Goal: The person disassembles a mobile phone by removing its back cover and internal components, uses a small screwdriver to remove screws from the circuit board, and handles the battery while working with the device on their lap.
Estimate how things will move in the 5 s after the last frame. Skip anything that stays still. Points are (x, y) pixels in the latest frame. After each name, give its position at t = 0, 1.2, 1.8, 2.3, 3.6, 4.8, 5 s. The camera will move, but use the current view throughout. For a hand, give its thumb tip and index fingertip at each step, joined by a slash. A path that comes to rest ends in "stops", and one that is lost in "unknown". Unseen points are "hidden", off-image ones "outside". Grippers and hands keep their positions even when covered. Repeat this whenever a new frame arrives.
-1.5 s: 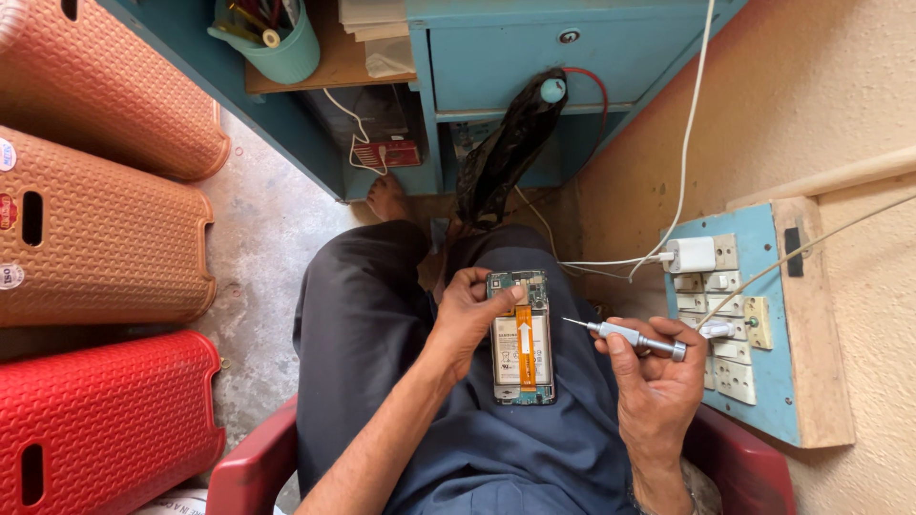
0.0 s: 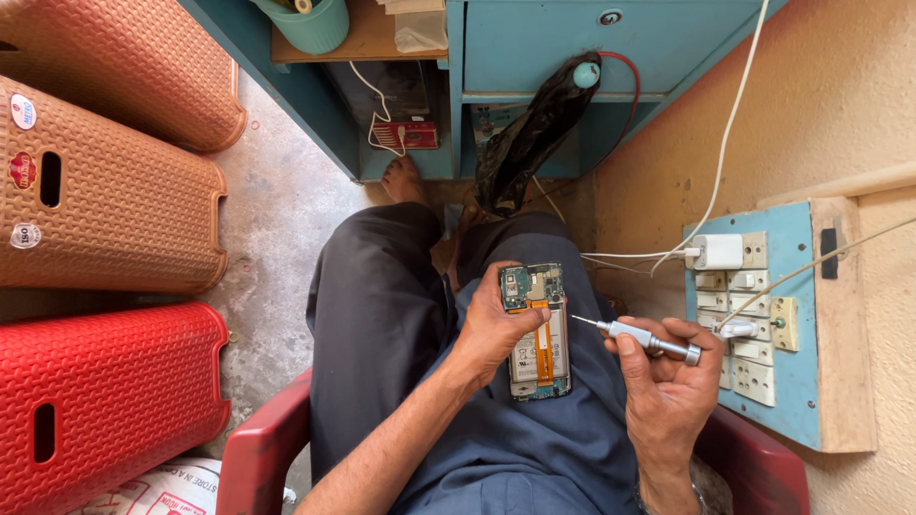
opened smartphone with orange flex cable: (535, 332) (535, 329) (539, 331) (541, 332) (555, 329) stops
small silver screwdriver: (641, 338) (620, 330) (587, 314) (598, 297) (622, 343) (607, 328) (606, 325)
green phone circuit board: (531, 285) (529, 282) (535, 283) (540, 286) (551, 337) (550, 318) (552, 319)
left hand: (547, 312)/(529, 273) (543, 310)/(518, 257) (541, 313)/(520, 259) (540, 318)/(519, 265) (513, 337)/(530, 328) (524, 322)/(526, 289) (529, 333)/(533, 291)
right hand: (628, 341)/(670, 322) (618, 335)/(637, 331) (586, 327)/(582, 304) (565, 292)/(578, 274) (584, 347)/(585, 338) (584, 336)/(581, 325) (584, 330)/(581, 320)

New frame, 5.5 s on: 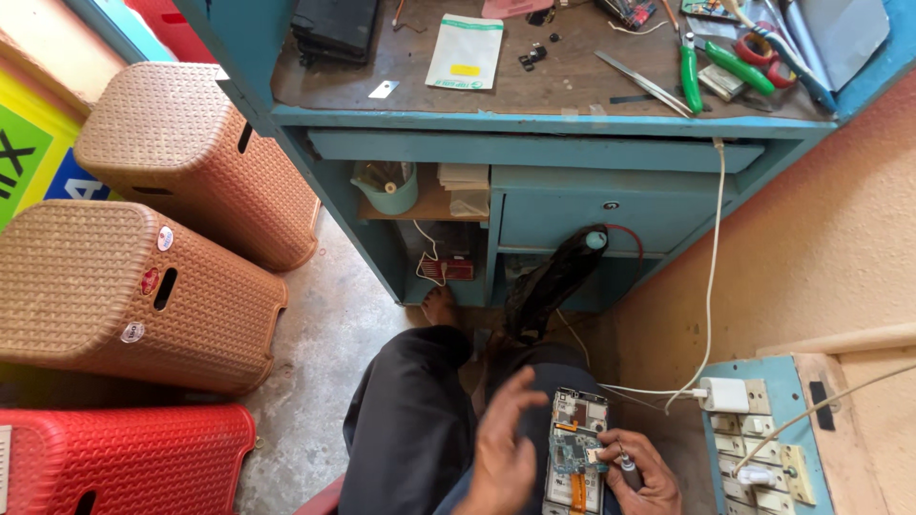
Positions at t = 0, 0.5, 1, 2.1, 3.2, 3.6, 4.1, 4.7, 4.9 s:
tiny phone camera module: hidden hidden hidden (556, 249) (548, 401) (546, 448) (562, 456) stops
left hand: (516, 439)/(538, 397) (523, 55)/(513, 50) (540, 46)/(532, 3) (544, 246)/(557, 249) (558, 480)/(555, 465) (542, 459)/(539, 446) (554, 465)/(552, 448) (547, 446)/(544, 446) (551, 454)/(547, 450)

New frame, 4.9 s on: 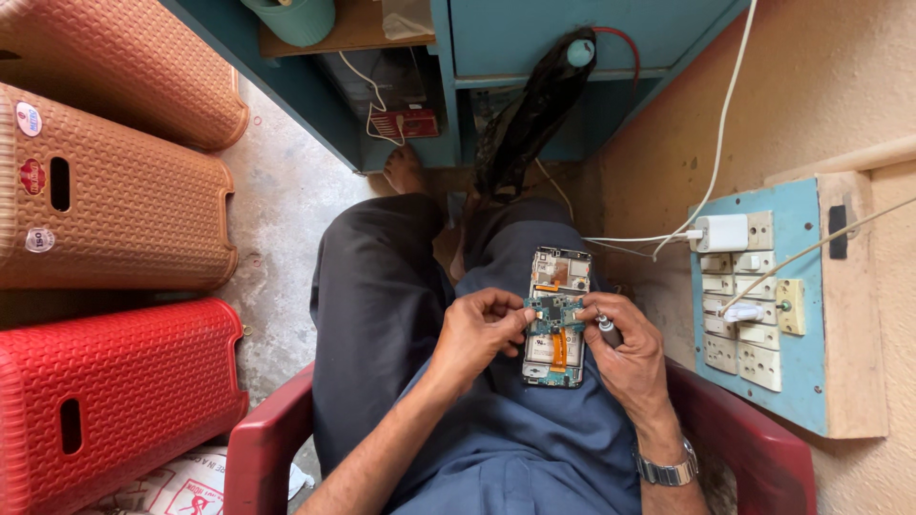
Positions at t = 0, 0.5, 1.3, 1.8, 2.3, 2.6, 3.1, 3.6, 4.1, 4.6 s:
left hand: (529, 312)/(526, 309) (535, 312)/(525, 314) (536, 315)/(530, 314) (537, 321)/(539, 315) (533, 323)/(534, 315) (536, 321)/(537, 299) (538, 327)/(543, 316) (541, 334)/(543, 318) stops
right hand: (583, 325)/(585, 312) (582, 325)/(583, 314) (569, 316)/(575, 300) (567, 327)/(579, 308) (557, 332)/(574, 323) stops

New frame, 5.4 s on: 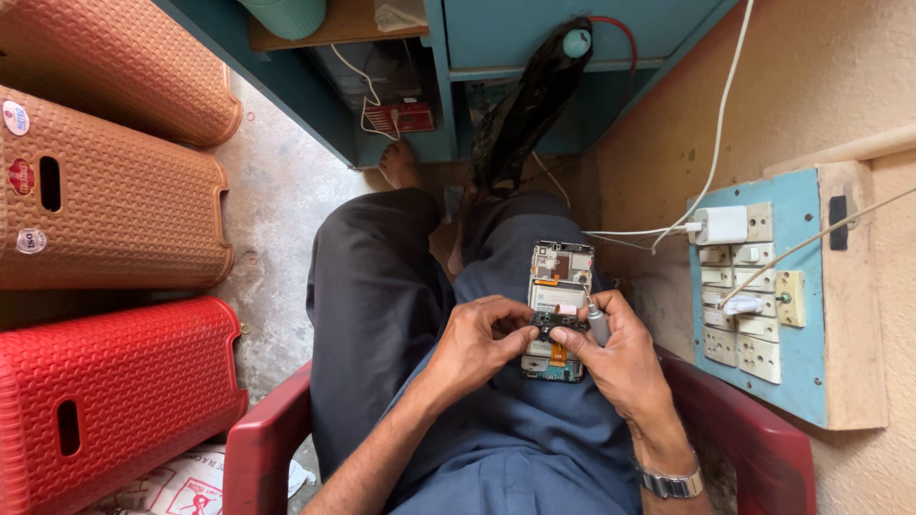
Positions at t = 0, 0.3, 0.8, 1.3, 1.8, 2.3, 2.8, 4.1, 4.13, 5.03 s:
left hand: (534, 331)/(530, 316) (533, 331)/(529, 317) (535, 329)/(530, 313) (535, 329)/(536, 316) (535, 333)/(536, 314) (533, 331)/(533, 321) (535, 330)/(528, 318) (515, 307)/(511, 290) (509, 298)/(504, 282) unknown

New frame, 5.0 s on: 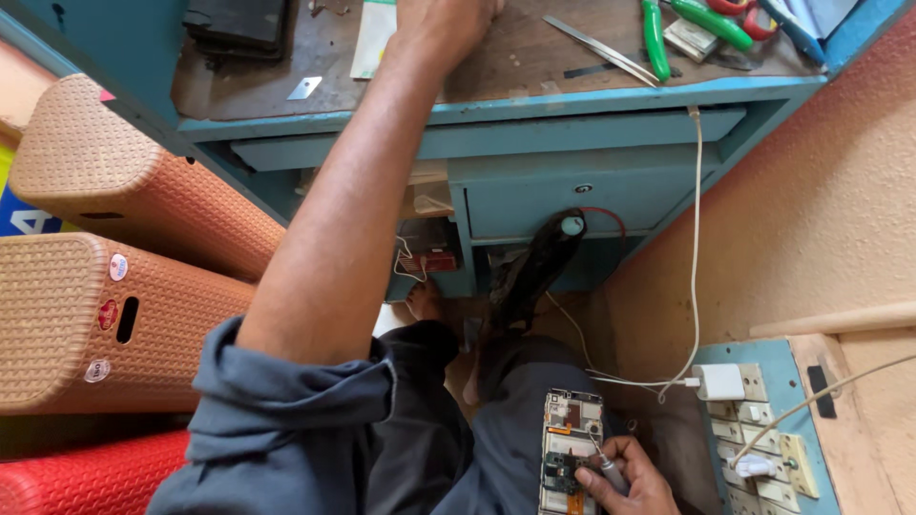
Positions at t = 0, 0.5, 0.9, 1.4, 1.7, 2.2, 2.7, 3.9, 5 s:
small silver screwdriver: (611, 471) (607, 477) (604, 473) (603, 470) (605, 471) (605, 470) (603, 470) (610, 487) (608, 496)
tiny phone camera module: hidden hidden (539, 480) (553, 495) (555, 493) (548, 476) (547, 475) (552, 482) hidden
right hand: (586, 474)/(599, 455) (578, 477)/(593, 462) (577, 473)/(590, 458) (579, 473)/(588, 458) (579, 472)/(588, 455) (579, 470)/(588, 456) (580, 472)/(589, 456) (576, 494)/(585, 462) (568, 503)/(584, 468)

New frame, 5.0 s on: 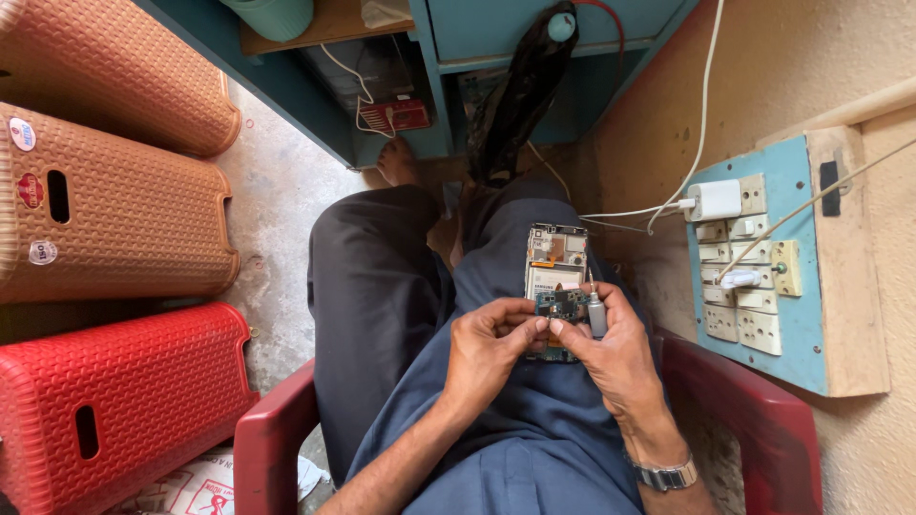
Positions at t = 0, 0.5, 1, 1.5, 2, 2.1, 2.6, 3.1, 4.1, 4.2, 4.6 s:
small silver screwdriver: (597, 312) (586, 316) (585, 315) (589, 311) (588, 323) (590, 324) (620, 312) (622, 280) (623, 263) (617, 257) (611, 243)
green phone circuit board: (563, 305) (559, 306) (558, 305) (560, 307) (552, 303) (553, 303) (554, 293) (555, 259) (557, 248) stops
left hand: (540, 320)/(538, 306) (536, 320)/(538, 309) (536, 320)/(538, 307) (541, 322)/(542, 313) (526, 311)/(526, 288) (524, 311)/(527, 286) (521, 300)/(522, 274) (538, 270)/(528, 247) (540, 278)/(538, 270) stops
right hand: (556, 322)/(573, 291) (554, 323)/(574, 294) (553, 320)/(573, 292) (551, 320)/(570, 295) (557, 337)/(575, 283) (557, 334)/(575, 284) (567, 325)/(585, 287) (583, 275)/(592, 261) (590, 261)/(594, 250) (583, 255)/(589, 243) (586, 242)/(587, 232)

